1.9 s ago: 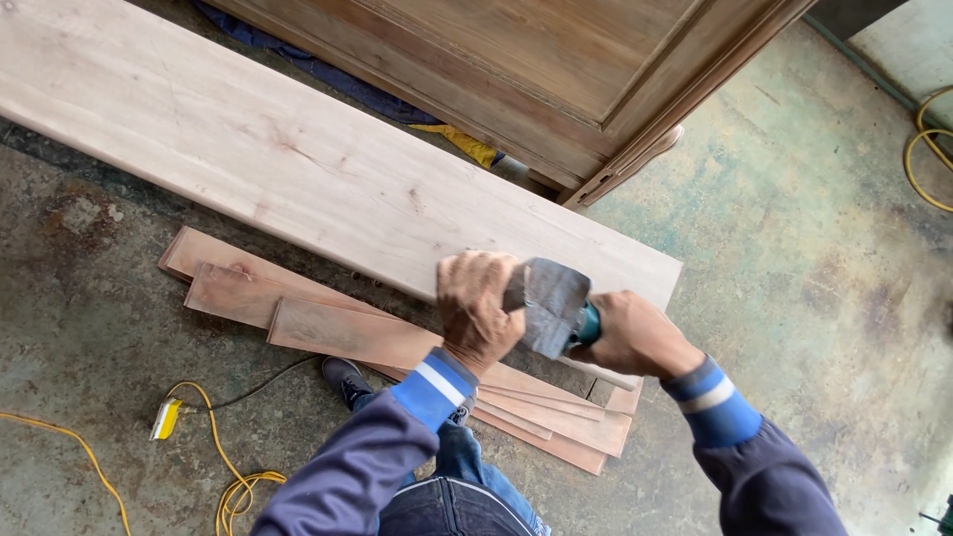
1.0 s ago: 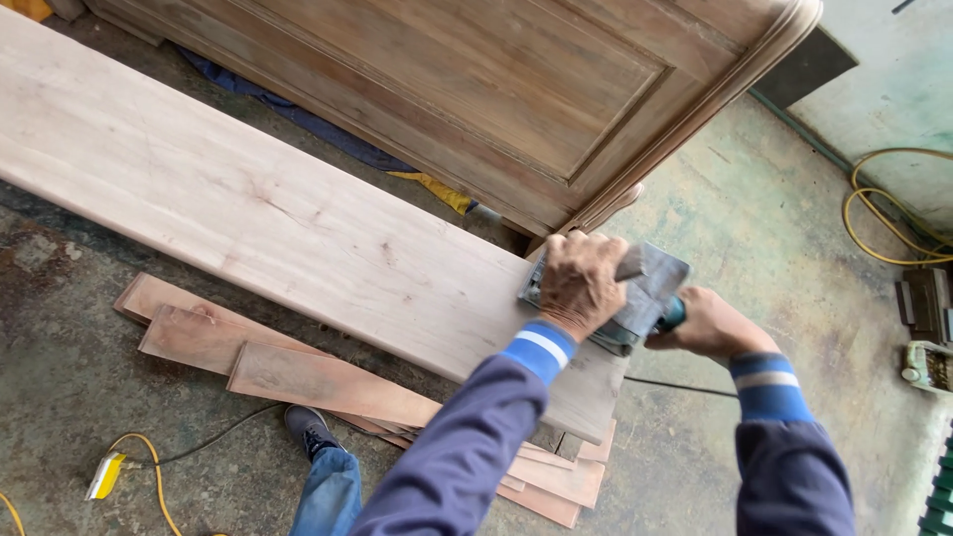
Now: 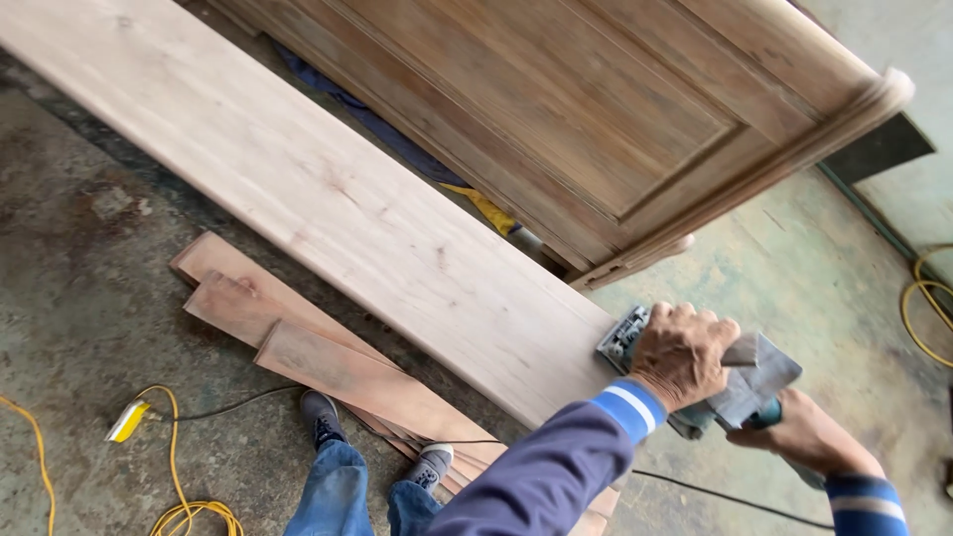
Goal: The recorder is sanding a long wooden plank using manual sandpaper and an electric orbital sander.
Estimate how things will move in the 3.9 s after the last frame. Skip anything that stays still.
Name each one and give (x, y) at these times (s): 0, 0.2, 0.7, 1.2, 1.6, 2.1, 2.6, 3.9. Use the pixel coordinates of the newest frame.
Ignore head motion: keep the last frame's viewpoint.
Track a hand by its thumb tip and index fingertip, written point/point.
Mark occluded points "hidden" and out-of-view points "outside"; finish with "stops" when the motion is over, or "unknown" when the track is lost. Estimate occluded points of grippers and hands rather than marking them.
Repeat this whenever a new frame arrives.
teal electric orbital sander: (700, 390) (686, 408) (549, 343) (493, 250) (616, 310) (698, 432) (576, 418) (196, 150)
folded gray sandpaper sheet: (755, 378) (743, 399) (576, 313) (510, 204) (659, 274) (766, 419) (621, 402) (188, 91)
left hand: (718, 351)/(721, 333) (711, 377)/(712, 353) (559, 285)/(558, 273) (486, 187)/(485, 166) (631, 247)/(633, 235) (740, 389)/(748, 370) (599, 374)/(599, 358) (152, 70)/(148, 46)
right hand: (728, 434)/(736, 406) (714, 456)/(730, 442) (559, 384)/(573, 384) (510, 285)/(521, 276) (633, 350)/(644, 351) (737, 490)/(752, 478) unknown

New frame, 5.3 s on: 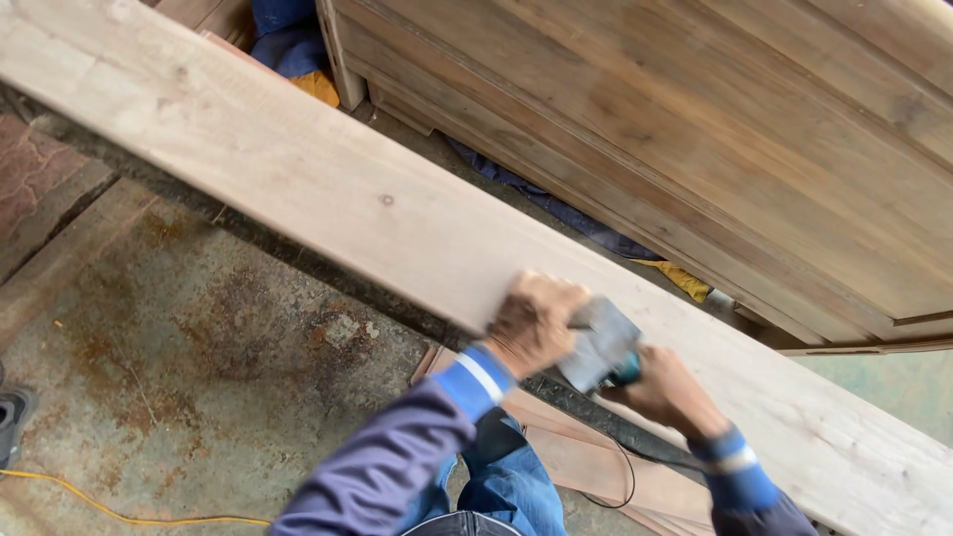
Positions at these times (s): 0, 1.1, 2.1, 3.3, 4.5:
teal electric orbital sander: (596, 362) (537, 264) (711, 338) (616, 293) (384, 162)
folded gray sandpaper sheet: (599, 341) (526, 242) (746, 329) (643, 260) (368, 106)
left hand: (587, 312)/(582, 306) (516, 206)/(515, 206) (719, 308)/(721, 294) (616, 237)/(609, 232) (346, 89)/(331, 80)
right hand: (604, 392)/(613, 373) (555, 299)/(564, 276) (729, 386)/(745, 364) (642, 330)/(655, 313) (403, 191)/(421, 182)

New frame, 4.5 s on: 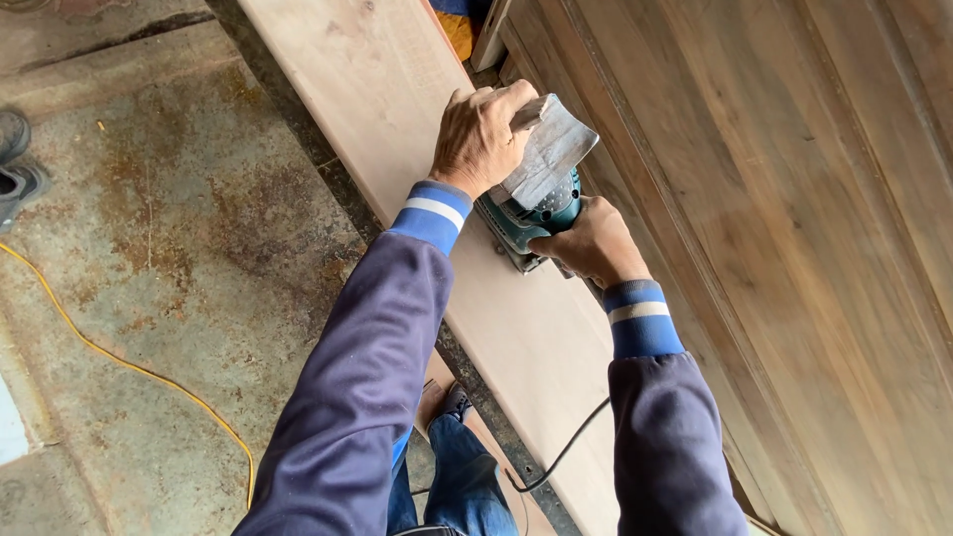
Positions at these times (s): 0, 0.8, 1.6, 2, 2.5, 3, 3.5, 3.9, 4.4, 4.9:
teal electric orbital sander: (533, 213) (651, 451) (528, 291) (572, 384) (605, 436) (571, 271) (640, 443) (629, 380) (647, 398) outside
folded gray sandpaper sheet: (548, 150) (699, 456) (539, 236) (594, 351) (638, 437) (593, 215) (690, 440) (677, 359) (644, 381) outside
left hand: (536, 122)/(528, 108) (672, 417)/(672, 410) (522, 214)/(516, 204) (556, 328)/(561, 319) (612, 409)/(614, 397) (585, 187)/(575, 176) (654, 406)/(663, 396) (640, 333)/(650, 318) (649, 340)/(643, 333) outside
right hand: (536, 250)/(556, 247) (655, 497)/(675, 476) (526, 329)/(544, 318) (574, 424)/(586, 397) (609, 486)/(623, 460) (571, 311)/(588, 304) (646, 490)/(668, 465) (634, 422)/(649, 390) (638, 436)/(657, 417) outside

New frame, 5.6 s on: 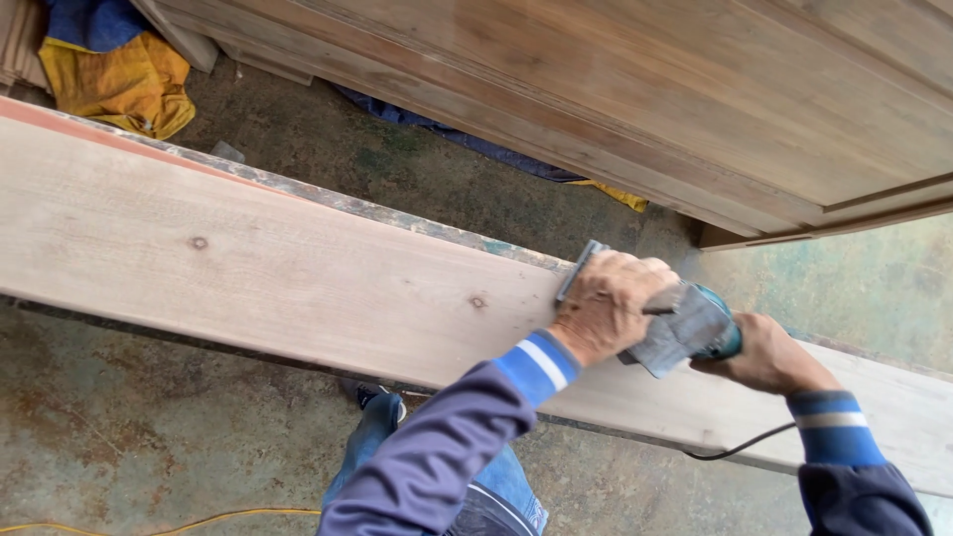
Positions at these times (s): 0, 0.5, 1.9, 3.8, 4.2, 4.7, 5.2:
teal electric orbital sander: (663, 317) (442, 271) (747, 378) (504, 442) (310, 358) (108, 324) (326, 357)
folded gray sandpaper sheet: (679, 328) (411, 281) (504, 348) (545, 479) (293, 365) (83, 303) (315, 380)
left hand: (665, 296)/(674, 280) (391, 245)/(395, 227) (483, 324)/(479, 324) (517, 440)/(530, 423) (263, 327)/(263, 321) (44, 271)/(36, 253) (302, 328)/(308, 307)
right hand: (690, 364)/(709, 352) (482, 312)/(497, 282) (755, 442)/(767, 441) (565, 506)/(565, 478) (385, 375)/(393, 353) (162, 352)/(207, 321) (396, 377)/(391, 340)

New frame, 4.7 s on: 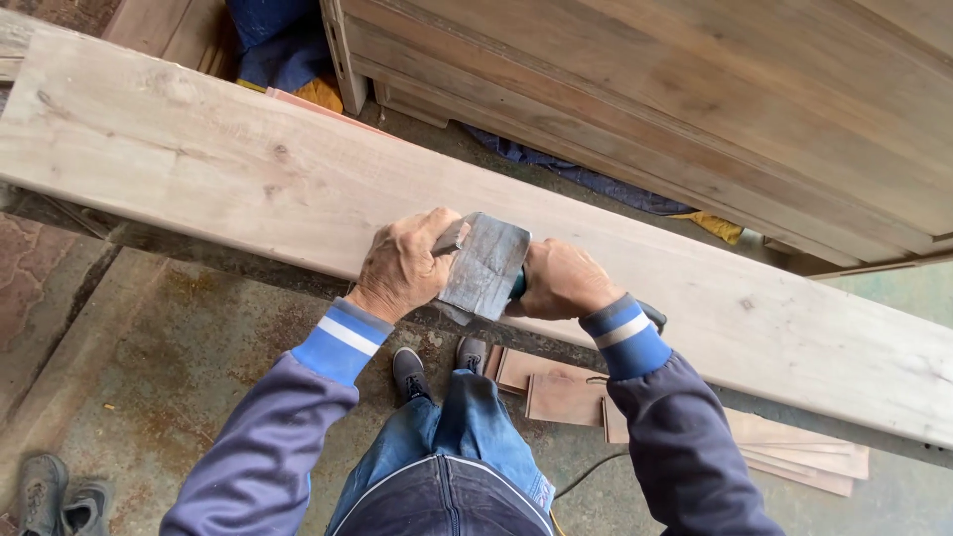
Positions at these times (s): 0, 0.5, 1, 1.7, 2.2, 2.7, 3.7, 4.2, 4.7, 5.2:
teal electric orbital sander: (476, 286) (611, 319) (569, 285) (494, 255) (604, 285) (423, 187) (581, 226) (727, 272) (605, 220) (386, 175)
folded gray sandpaper sheet: (482, 265) (658, 324) (604, 275) (516, 242) (660, 283) (436, 152) (630, 198) (816, 262) (673, 199) (388, 105)
left hand: (450, 241)/(457, 224) (640, 285)/(639, 268) (594, 245)/(584, 223) (490, 217)/(487, 193) (631, 259)/(633, 244) (403, 129)/(400, 116) (595, 170)/(592, 165) (786, 228)/(779, 228) (644, 177)/(639, 181) (359, 101)/(341, 95)
right hand: (503, 312)/(529, 288) (654, 338)/(643, 308) (630, 316)/(630, 300) (538, 294)/(543, 272) (647, 317)/(640, 279) (463, 217)/(450, 178) (631, 272)/(623, 228) (811, 359)/(800, 324) unknown

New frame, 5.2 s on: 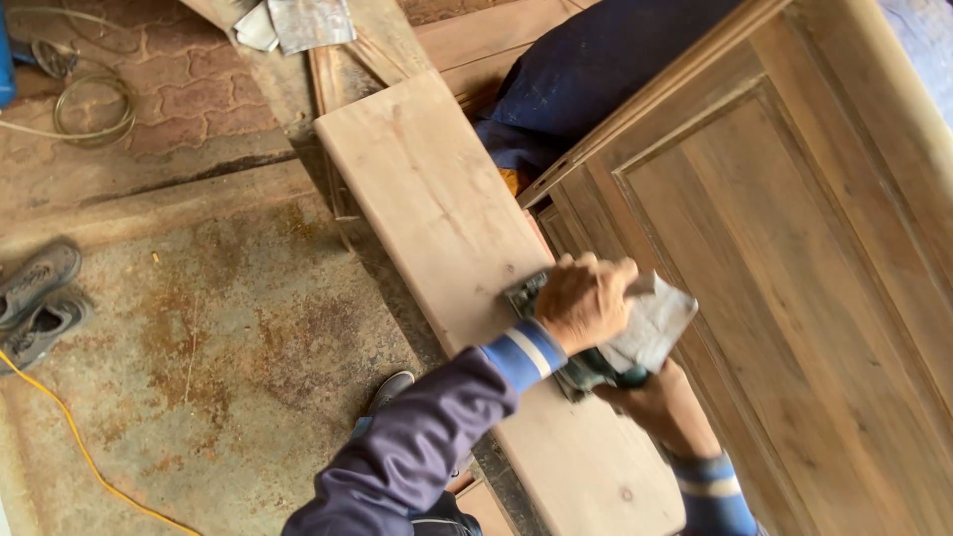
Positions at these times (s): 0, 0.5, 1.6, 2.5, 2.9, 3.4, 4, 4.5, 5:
teal electric orbital sander: (593, 350) (527, 254) (565, 311) (705, 493) (715, 507) (594, 357) (517, 282) (593, 441) (524, 394)
folded gray sandpaper sheet: (652, 322) (578, 193) (627, 274) (803, 525) outside (663, 333) (567, 226) (662, 447) (579, 377)
left hand: (631, 297)/(623, 282) (556, 162)/(548, 159) (609, 253)/(596, 238) (774, 481)/(763, 483) (781, 503)/(771, 501) (640, 311)/(633, 292) (544, 201)/(532, 190) (623, 409)/(619, 412) (545, 351)/(543, 339)
right hand: (599, 391)/(609, 374) (529, 286)/(545, 270) (575, 353)/(582, 324) outside/(734, 535) outside (610, 401)/(617, 374) (523, 318)/(534, 289) (609, 510)/(618, 473) (531, 447)/(539, 409)

